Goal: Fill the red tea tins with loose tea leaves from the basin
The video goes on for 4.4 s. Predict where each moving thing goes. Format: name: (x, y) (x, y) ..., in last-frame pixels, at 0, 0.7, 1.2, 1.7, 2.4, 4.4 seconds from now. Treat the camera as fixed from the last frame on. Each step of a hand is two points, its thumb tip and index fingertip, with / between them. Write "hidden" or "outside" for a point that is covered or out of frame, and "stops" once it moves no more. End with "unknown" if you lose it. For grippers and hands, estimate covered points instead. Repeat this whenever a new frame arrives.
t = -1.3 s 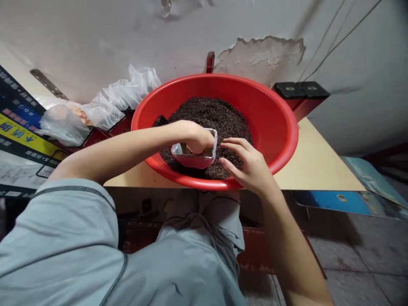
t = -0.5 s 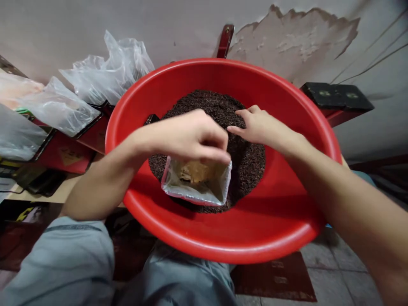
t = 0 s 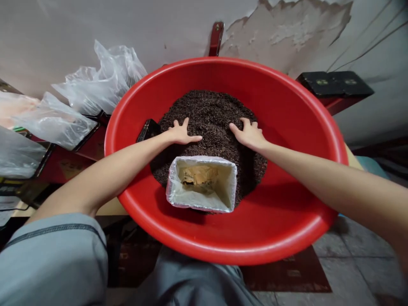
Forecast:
red tea tin with plastic liner: (202, 183) (202, 183) (202, 183) (195, 187) (157, 125) (193, 165)
left hand: (201, 141)/(187, 118) (205, 136)/(190, 121) (212, 135)/(203, 123) (193, 167)/(204, 159) (138, 120)/(141, 112) (176, 187)/(195, 141)
right hand: (228, 125)/(241, 119) (227, 126)/(234, 123) (219, 127)/(225, 121) (215, 130)/(224, 122) (215, 130)/(224, 121) (225, 124)/(232, 128)

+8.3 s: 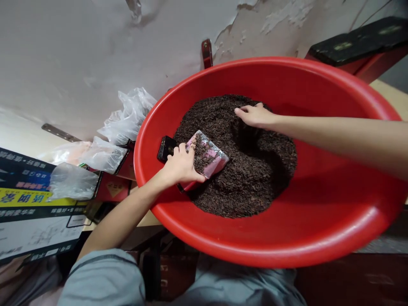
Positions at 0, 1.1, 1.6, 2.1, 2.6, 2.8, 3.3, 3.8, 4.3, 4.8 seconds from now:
red tea tin with plastic liner: (203, 160) (201, 165) (201, 160) (202, 156) (201, 158) (205, 159) (228, 133) (225, 138) (230, 143) (225, 136)
left hand: (203, 180)/(193, 144) (203, 186)/(191, 149) (207, 177)/(190, 144) (212, 169)/(189, 141) (211, 174)/(189, 138) (213, 175)/(192, 135) (235, 161)/(199, 110) unknown
right hand: (234, 108)/(239, 111) (197, 141)/(195, 144) (207, 102)/(208, 106) (206, 108)/(206, 119) (196, 125)/(201, 130) (197, 125)/(207, 129) (205, 91)/(210, 107) (206, 108)/(199, 101) (218, 101)/(216, 97) (231, 147)/(233, 102)

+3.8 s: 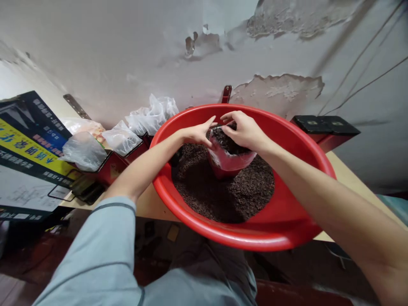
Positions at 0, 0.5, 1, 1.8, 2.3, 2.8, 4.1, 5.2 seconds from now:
right hand: (222, 129)/(219, 123) (238, 126)/(235, 124) (233, 161)/(242, 132) (233, 167)/(243, 133) (234, 166)/(242, 133) (237, 167)/(242, 133) (240, 174)/(241, 134) (243, 181)/(235, 149)

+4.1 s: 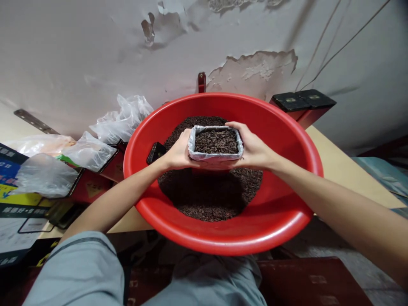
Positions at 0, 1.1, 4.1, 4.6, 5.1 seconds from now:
right hand: (224, 170)/(219, 127) (229, 176)/(217, 142) (221, 139)/(228, 133) (211, 133)/(206, 131) (209, 168)/(195, 154)

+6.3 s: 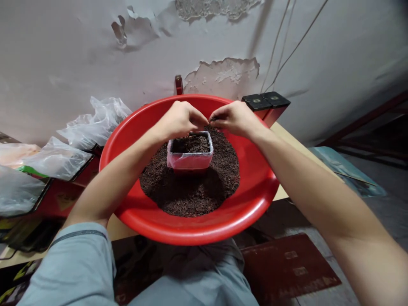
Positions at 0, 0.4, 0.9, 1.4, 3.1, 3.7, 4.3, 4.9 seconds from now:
left hand: (202, 127)/(206, 125) (166, 150)/(167, 144) (168, 166)/(169, 162) (167, 163)/(168, 160) (165, 170)/(171, 163) (187, 138)/(188, 135) (183, 159)/(188, 152) (164, 142)/(168, 134)
right hand: (210, 124)/(206, 125) (202, 133)/(197, 129) unknown

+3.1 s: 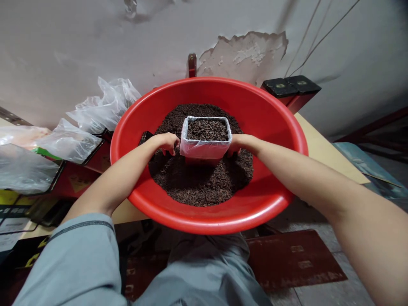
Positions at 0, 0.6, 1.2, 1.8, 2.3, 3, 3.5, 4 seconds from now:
left hand: (175, 159)/(180, 152) (204, 124)/(205, 120) (197, 147)/(203, 139) (174, 129)/(178, 120) unknown
right hand: (225, 157)/(219, 153) (210, 118)/(210, 113) (216, 135)/(214, 137) (228, 115)/(225, 114) unknown

